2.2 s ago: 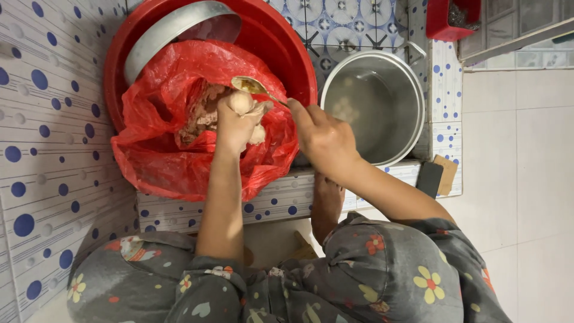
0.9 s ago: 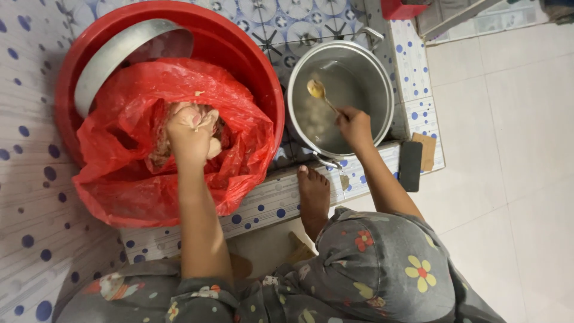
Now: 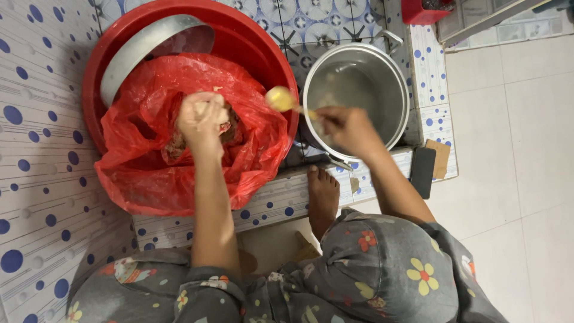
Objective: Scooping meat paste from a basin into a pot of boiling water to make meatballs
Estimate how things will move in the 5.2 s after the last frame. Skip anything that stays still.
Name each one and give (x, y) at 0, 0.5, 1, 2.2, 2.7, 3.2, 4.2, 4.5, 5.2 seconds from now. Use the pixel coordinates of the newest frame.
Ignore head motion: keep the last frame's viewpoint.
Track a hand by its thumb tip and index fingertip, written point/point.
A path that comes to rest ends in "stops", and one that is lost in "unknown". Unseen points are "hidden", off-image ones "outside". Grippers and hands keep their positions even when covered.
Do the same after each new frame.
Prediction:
gold spoon: (297, 108) (337, 122) (343, 111) (277, 94) (239, 110) (292, 109) (269, 135) (269, 130) (277, 133)
handful of pale meat paste: (209, 109) (208, 114) (212, 120) (216, 120) (233, 133) (224, 126) (238, 121) (227, 110) (223, 119)
pale meatball: hidden hidden hidden hidden (218, 113) (276, 98) hidden hidden hidden
left hand: (220, 100)/(212, 95) (175, 102)/(193, 103) (224, 105)/(213, 103) (243, 106)/(225, 97) (244, 111)/(237, 111) (230, 116)/(230, 118) (248, 108)/(244, 101) (242, 105)/(236, 104) (234, 94)/(229, 97)
right hand: (325, 127)/(314, 117) (351, 130)/(345, 126) (360, 122)/(352, 119) (303, 114)/(294, 107) (277, 130)/(263, 119) (313, 125)/(306, 118) (293, 145)/(284, 141) (292, 141)/(283, 135) (298, 145)/(292, 142)

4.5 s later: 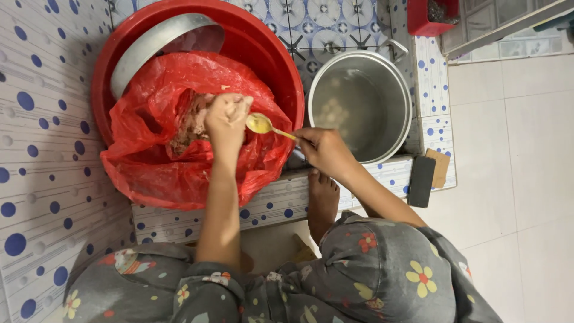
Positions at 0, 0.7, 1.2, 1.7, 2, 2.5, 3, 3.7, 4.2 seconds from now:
gold spoon: (274, 130) (282, 134) (282, 133) (283, 132) (286, 126) (260, 103) (286, 122) (330, 107) (281, 130)
handful of pale meat paste: (235, 109) (230, 117) (230, 117) (236, 124) (235, 121) (244, 134) (235, 118) (238, 126) (249, 108)
pale meatball: hidden hidden hidden (230, 105) (232, 107) (235, 111) (270, 113) hidden hidden
left hand: (249, 104)/(244, 102) (242, 93)/(237, 96) (242, 97)/(240, 101) (253, 105)/(240, 113) (255, 103)/(245, 100) (264, 110)/(254, 113) (249, 119)/(245, 120) (249, 102)/(240, 115) (279, 118)/(268, 107)
right hand: (297, 141)/(288, 135) (302, 147)/(297, 143) (303, 146)/(297, 141) (305, 146)/(298, 141) (306, 143)/(299, 137) (295, 124)/(282, 114) (310, 140)/(302, 132) (342, 127)/(337, 119) (296, 137)/(289, 135)

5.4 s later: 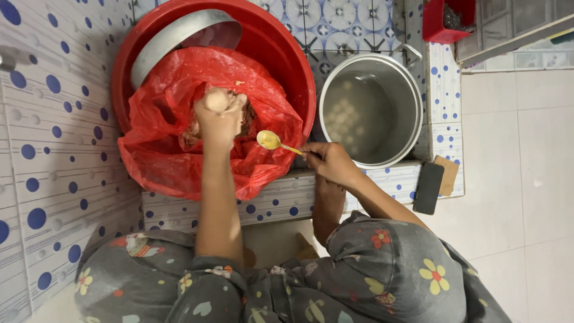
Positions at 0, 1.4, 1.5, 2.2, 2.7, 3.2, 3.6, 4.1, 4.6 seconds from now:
gold spoon: (283, 146) (286, 140) (292, 129) (271, 102) (306, 118) (353, 121) (295, 140) (288, 128) (294, 137)
handful of pale meat paste: (228, 110) (241, 115) (240, 107) (256, 127) (249, 115) (246, 111) (257, 109) (262, 107) (235, 110)
pale meatball: (216, 100) (234, 100) (236, 101) (246, 108) (292, 108) hidden hidden hidden hidden
left hand: (243, 98)/(235, 101) (271, 101)/(253, 106) (252, 90)/(251, 99) (280, 106)/(264, 113) (263, 121)/(260, 121) (254, 108)/(249, 114) (278, 111)/(265, 104) (269, 97)/(271, 98) (254, 97)/(243, 105)
right hand: (305, 156)/(296, 150) (309, 154)/(301, 148) (313, 146)/(306, 138) (308, 126)/(294, 113) (327, 134)/(320, 126) (364, 135)/(358, 129) (315, 155)/(308, 148) (310, 139)/(302, 135) (317, 151)/(309, 144)

